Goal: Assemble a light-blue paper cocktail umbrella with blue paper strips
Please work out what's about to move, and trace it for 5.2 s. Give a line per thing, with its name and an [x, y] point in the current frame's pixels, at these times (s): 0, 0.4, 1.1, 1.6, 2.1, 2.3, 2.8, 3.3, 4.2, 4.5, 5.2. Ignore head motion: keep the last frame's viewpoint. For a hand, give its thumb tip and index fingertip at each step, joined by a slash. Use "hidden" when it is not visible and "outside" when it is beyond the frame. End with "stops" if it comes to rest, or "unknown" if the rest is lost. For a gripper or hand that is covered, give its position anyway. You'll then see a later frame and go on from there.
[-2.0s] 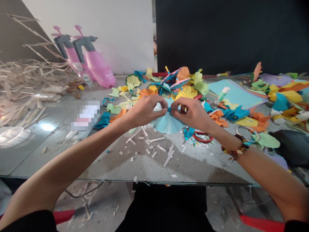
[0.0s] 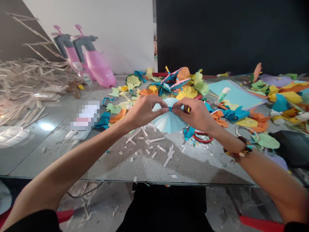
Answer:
light-blue paper cocktail umbrella: [169, 119] [169, 119] [170, 119] [169, 119] [169, 120] [169, 120] [169, 123] [168, 124] [166, 129] [167, 129] [170, 129]
left hand: [168, 109]/[167, 109] [168, 110]/[168, 110] [167, 111]/[167, 110] [166, 110]/[166, 110] [165, 111]/[166, 111] [165, 111]/[166, 111] [166, 111]/[170, 112] [170, 109]/[175, 114] [175, 117]/[166, 119] [172, 119]/[170, 119] [169, 125]/[171, 117]
right hand: [172, 110]/[173, 111] [173, 110]/[174, 111] [173, 110]/[175, 112] [173, 110]/[174, 112] [173, 112]/[175, 114] [174, 112]/[175, 114] [173, 114]/[174, 114] [174, 115]/[175, 115] [172, 119]/[173, 118] [173, 120]/[172, 119] [175, 122]/[174, 123]

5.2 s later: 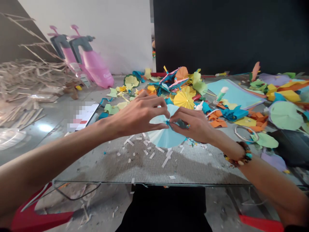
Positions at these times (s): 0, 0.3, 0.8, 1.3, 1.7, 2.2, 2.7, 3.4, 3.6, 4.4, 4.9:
light-blue paper cocktail umbrella: [167, 130] [169, 130] [171, 133] [171, 134] [172, 139] [172, 137] [173, 134] [175, 120] [173, 121] [172, 127] [172, 129]
left hand: [167, 126]/[168, 117] [167, 127]/[167, 122] [169, 129]/[168, 126] [171, 131]/[170, 129] [173, 135]/[170, 133] [171, 137]/[173, 135] [170, 136]/[174, 135] [165, 123]/[165, 117] [164, 122]/[161, 118] [162, 129]/[162, 125] [163, 131]/[165, 128]
right hand: [173, 123]/[171, 123] [175, 125]/[171, 125] [176, 126]/[176, 129] [177, 127]/[178, 131] [176, 131]/[177, 135] [181, 134]/[178, 136] [183, 132]/[182, 134] [199, 110]/[192, 105] [187, 125]/[183, 118] [185, 132]/[179, 126] [185, 133]/[180, 130]

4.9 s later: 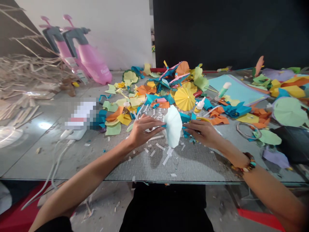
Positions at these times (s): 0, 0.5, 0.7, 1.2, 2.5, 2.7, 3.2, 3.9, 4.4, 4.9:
light-blue paper cocktail umbrella: [173, 126] [180, 130] [180, 131] [179, 132] [180, 129] [179, 131] [181, 130] [182, 130] [181, 133] [173, 125]
left hand: [164, 129]/[166, 125] [168, 133]/[170, 128] [169, 135]/[171, 131] [170, 134]/[172, 131] [170, 132]/[171, 128] [169, 133]/[171, 130] [169, 132]/[172, 128] [171, 133]/[174, 130] [172, 134]/[175, 132] [164, 126]/[164, 122]
right hand: [187, 130]/[181, 127] [186, 131]/[187, 136] [185, 133]/[186, 137] [184, 134]/[185, 138] [185, 133]/[184, 136] [183, 133]/[181, 136] [186, 132]/[184, 136] [186, 132]/[183, 135] [183, 134]/[181, 134] [187, 127]/[183, 124]

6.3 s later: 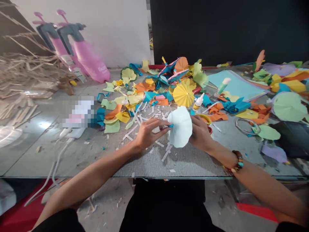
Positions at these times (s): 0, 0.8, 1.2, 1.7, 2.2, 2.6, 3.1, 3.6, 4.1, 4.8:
light-blue paper cocktail umbrella: [180, 127] [176, 129] [174, 127] [174, 123] [174, 120] [173, 118] [168, 119] [166, 118] [163, 113] [169, 127]
left hand: [169, 130]/[170, 124] [171, 132]/[173, 130] [169, 130]/[171, 127] [164, 123]/[160, 106] [160, 115]/[157, 103] [162, 118]/[162, 110] [163, 121]/[164, 112] [164, 135]/[162, 118] [167, 132]/[175, 125] [169, 125]/[169, 123]
right hand: [183, 128]/[179, 128] [180, 132]/[172, 128] [180, 129]/[174, 126] [184, 124]/[178, 123] [188, 123]/[185, 126] [185, 124]/[182, 123] [184, 124]/[180, 121] [186, 125]/[180, 122] [186, 126]/[178, 125] [207, 92]/[207, 81]

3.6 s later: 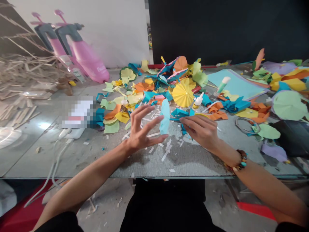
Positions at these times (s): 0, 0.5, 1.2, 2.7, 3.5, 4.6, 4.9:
light-blue paper cocktail umbrella: [165, 118] [163, 112] [169, 127] [166, 129] stops
blue paper strip: [184, 129] [184, 129] [184, 129] [184, 129] [184, 129] [187, 128] [175, 129]
small white glue bottle with yellow label: [198, 101] [198, 101] [198, 101] [201, 103] [205, 103] stops
left hand: [164, 135]/[161, 118] [167, 132]/[174, 125] [169, 124]/[169, 122] [149, 107]/[149, 107] [151, 106]/[153, 105] [165, 130]/[172, 126] [171, 134]/[174, 126]
right hand: [186, 124]/[179, 122] [186, 126]/[177, 124] [207, 91]/[206, 80] [198, 106]/[204, 102] [211, 101]/[229, 82] [182, 131]/[186, 130] [183, 134]/[177, 132]

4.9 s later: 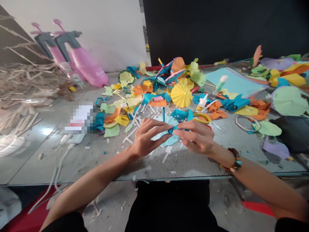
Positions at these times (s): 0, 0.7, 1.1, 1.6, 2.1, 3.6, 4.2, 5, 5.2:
blue paper strip: [173, 130] [166, 119] [187, 124] [185, 124] [175, 134] [169, 124] [170, 122] [172, 124] [172, 124]
left hand: [169, 135]/[172, 127] [151, 122]/[148, 119] [145, 109]/[140, 97] [162, 132]/[166, 133] [170, 135]/[167, 128] [162, 126]/[163, 124] [164, 126]/[163, 125] [161, 128]/[167, 124] [161, 128]/[167, 127]
right hand: [181, 135]/[175, 133] [188, 121]/[187, 113] [185, 114]/[184, 112] [188, 123]/[187, 120] [175, 142]/[176, 133] [175, 126]/[176, 120] [177, 121]/[177, 119] [179, 121]/[179, 123] [180, 122]/[180, 124]

